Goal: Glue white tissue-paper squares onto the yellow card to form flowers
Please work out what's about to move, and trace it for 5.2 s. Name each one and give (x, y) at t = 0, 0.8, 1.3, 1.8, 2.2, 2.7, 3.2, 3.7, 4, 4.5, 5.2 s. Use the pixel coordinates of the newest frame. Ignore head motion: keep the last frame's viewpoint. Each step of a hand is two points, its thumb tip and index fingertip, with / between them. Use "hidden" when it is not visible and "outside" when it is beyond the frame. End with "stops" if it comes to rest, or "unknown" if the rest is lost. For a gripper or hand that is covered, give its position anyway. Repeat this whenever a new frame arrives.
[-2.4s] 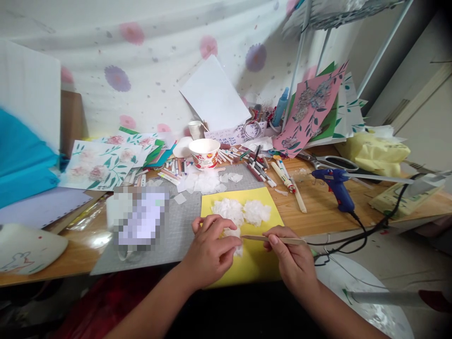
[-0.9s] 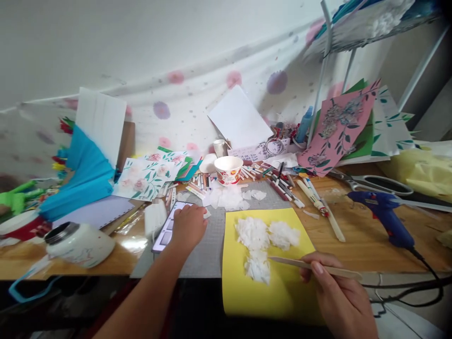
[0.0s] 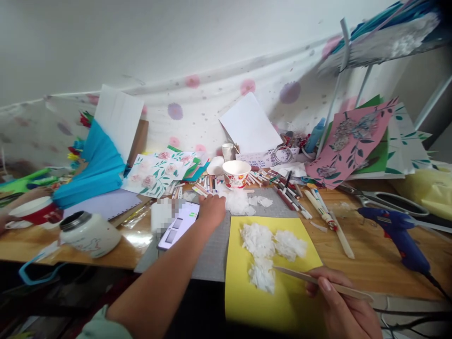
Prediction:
bunch of white tissue squares: (234, 202) (229, 210) (234, 209) stops
left hand: (226, 208)/(222, 202) (214, 217)/(213, 224) (223, 225)/(221, 223) (199, 219)/(206, 215) (174, 229)/(183, 219) (221, 233)/(224, 235) (187, 216)/(190, 215) (175, 225)/(187, 217) (218, 234)/(225, 230) (219, 230)/(224, 232) (222, 232)/(227, 234)

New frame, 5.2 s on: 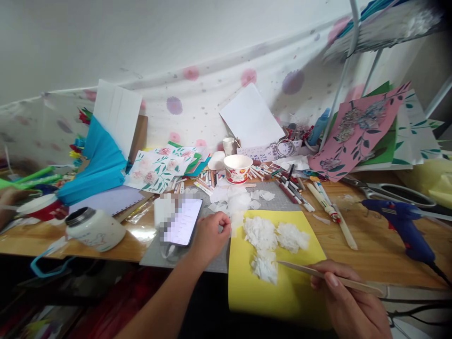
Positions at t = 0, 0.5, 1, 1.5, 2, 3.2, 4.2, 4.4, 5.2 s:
wooden craft stick: (328, 277) (326, 274) (326, 274) (324, 273) (334, 274) (314, 255) (298, 243) (285, 238) (305, 240)
white tissue-paper square: (234, 222) (235, 221) (233, 227) (270, 255) (275, 258) (266, 257) (264, 256) (264, 258) hidden
left hand: (225, 226)/(230, 227) (226, 226)/(232, 226) (223, 225)/(228, 228) (263, 253)/(266, 263) (263, 257)/(269, 268) (258, 266)/(263, 256) (258, 271)/(263, 263) (257, 272)/(262, 268) (259, 269)/(264, 270)
right hand: (327, 276)/(316, 272) (325, 274)/(315, 270) (326, 273)/(315, 267) (323, 271)/(312, 268) (341, 272)/(327, 268) (316, 247)/(310, 255) (298, 234)/(296, 243) (282, 226)/(283, 240) (309, 233)/(301, 240)

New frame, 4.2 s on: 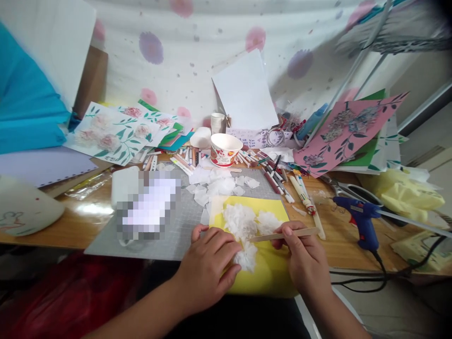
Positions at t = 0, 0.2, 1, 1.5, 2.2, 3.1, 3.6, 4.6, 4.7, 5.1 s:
wooden craft stick: (282, 235) (270, 230) (292, 234) (287, 240) (287, 240) (287, 239) (268, 227) (242, 224) (240, 224) (255, 219)
left hand: (236, 262)/(242, 253) (235, 262)/(240, 258) (237, 260)/(243, 261) (206, 222)/(209, 214) (207, 216)/(208, 214) (224, 232)/(227, 240) (236, 240)/(237, 249) (231, 254)/(235, 257) stops
right hand: (284, 227)/(278, 234) (270, 218)/(267, 231) (297, 228)/(288, 233) (288, 234)/(281, 237) (291, 233)/(285, 236) (292, 232)/(287, 235) (267, 216)/(264, 228) (235, 217)/(241, 227) (234, 218)/(238, 228) (247, 208)/(251, 223)

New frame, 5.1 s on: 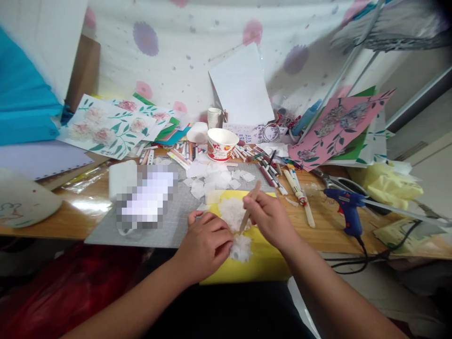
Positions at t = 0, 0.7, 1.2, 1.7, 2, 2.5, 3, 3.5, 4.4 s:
wooden craft stick: (249, 208) (289, 228) (287, 230) (288, 232) (290, 232) (290, 236) (282, 236) (280, 239) (280, 243)
white tissue-paper square: hidden hidden hidden (208, 183) (217, 205) (228, 236) stops
left hand: (229, 239)/(233, 246) (225, 256)/(244, 247) (205, 189)/(211, 182) (201, 179)/(204, 183) (211, 206)/(211, 211) (221, 238)/(221, 244) (221, 236)/(221, 242) (223, 236)/(223, 241) (221, 234)/(223, 237)
right hand: (242, 198)/(246, 212) (296, 218)/(285, 227) (292, 220)/(282, 229) (293, 219)/(283, 228) (294, 221)/(286, 229) (295, 229)/(286, 236) (284, 229)/(276, 238) (277, 232)/(269, 241) (277, 240)/(271, 250)

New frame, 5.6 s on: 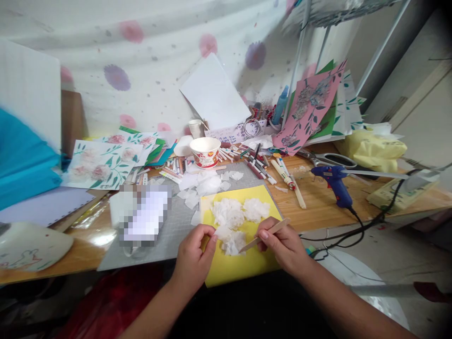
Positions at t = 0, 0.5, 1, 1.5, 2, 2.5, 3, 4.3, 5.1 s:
wooden craft stick: (263, 235) (266, 229) (261, 225) (264, 220) (264, 228) (264, 230) (265, 230) (265, 232) (264, 228)
white tissue-paper square: (222, 233) (222, 233) (225, 235) (236, 236) (236, 235) (236, 235) (224, 232) (234, 243) (234, 244)
left hand: (214, 233)/(215, 238) (214, 234)/(215, 240) (216, 236)/(219, 240) (230, 245)/(235, 252) (228, 237)/(230, 243) (229, 237)/(230, 243) (216, 235)/(217, 238) (224, 264)/(231, 269) (225, 264)/(232, 269)
right hand: (262, 230)/(259, 241) (264, 224)/(260, 234) (261, 218)/(259, 226) (260, 214)/(259, 223) (263, 222)/(261, 232) (263, 223)/(260, 233) (261, 225)/(258, 235) (262, 229)/(260, 240) (259, 224)/(258, 234)

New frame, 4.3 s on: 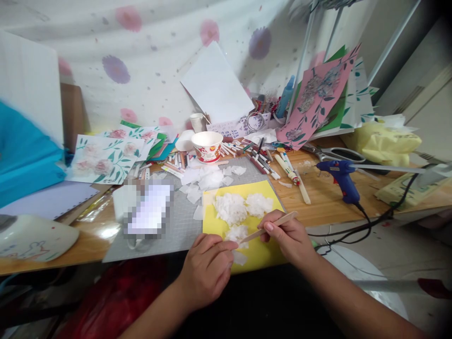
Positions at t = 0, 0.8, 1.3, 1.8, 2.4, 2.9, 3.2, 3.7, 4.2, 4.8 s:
wooden craft stick: (268, 227) (267, 224) (268, 225) (264, 221) (264, 219) (264, 219) (263, 220) (263, 219) (263, 221) (271, 237)
left hand: (226, 258)/(234, 264) (227, 258)/(234, 263) (230, 261)/(238, 266) (234, 262)/(239, 268) (230, 259)/(237, 266) (239, 263)/(240, 269) (231, 261)/(235, 267) (227, 254)/(233, 262) (234, 240)/(235, 246) (232, 237)/(233, 245)
right hand: (265, 224)/(263, 235) (262, 219)/(261, 229) (265, 220)/(263, 230) (261, 216)/(260, 226) (261, 213)/(260, 220) (260, 212)/(259, 221) (260, 213)/(259, 220) (260, 212)/(259, 221) (259, 215)/(259, 222) (266, 234)/(260, 245)

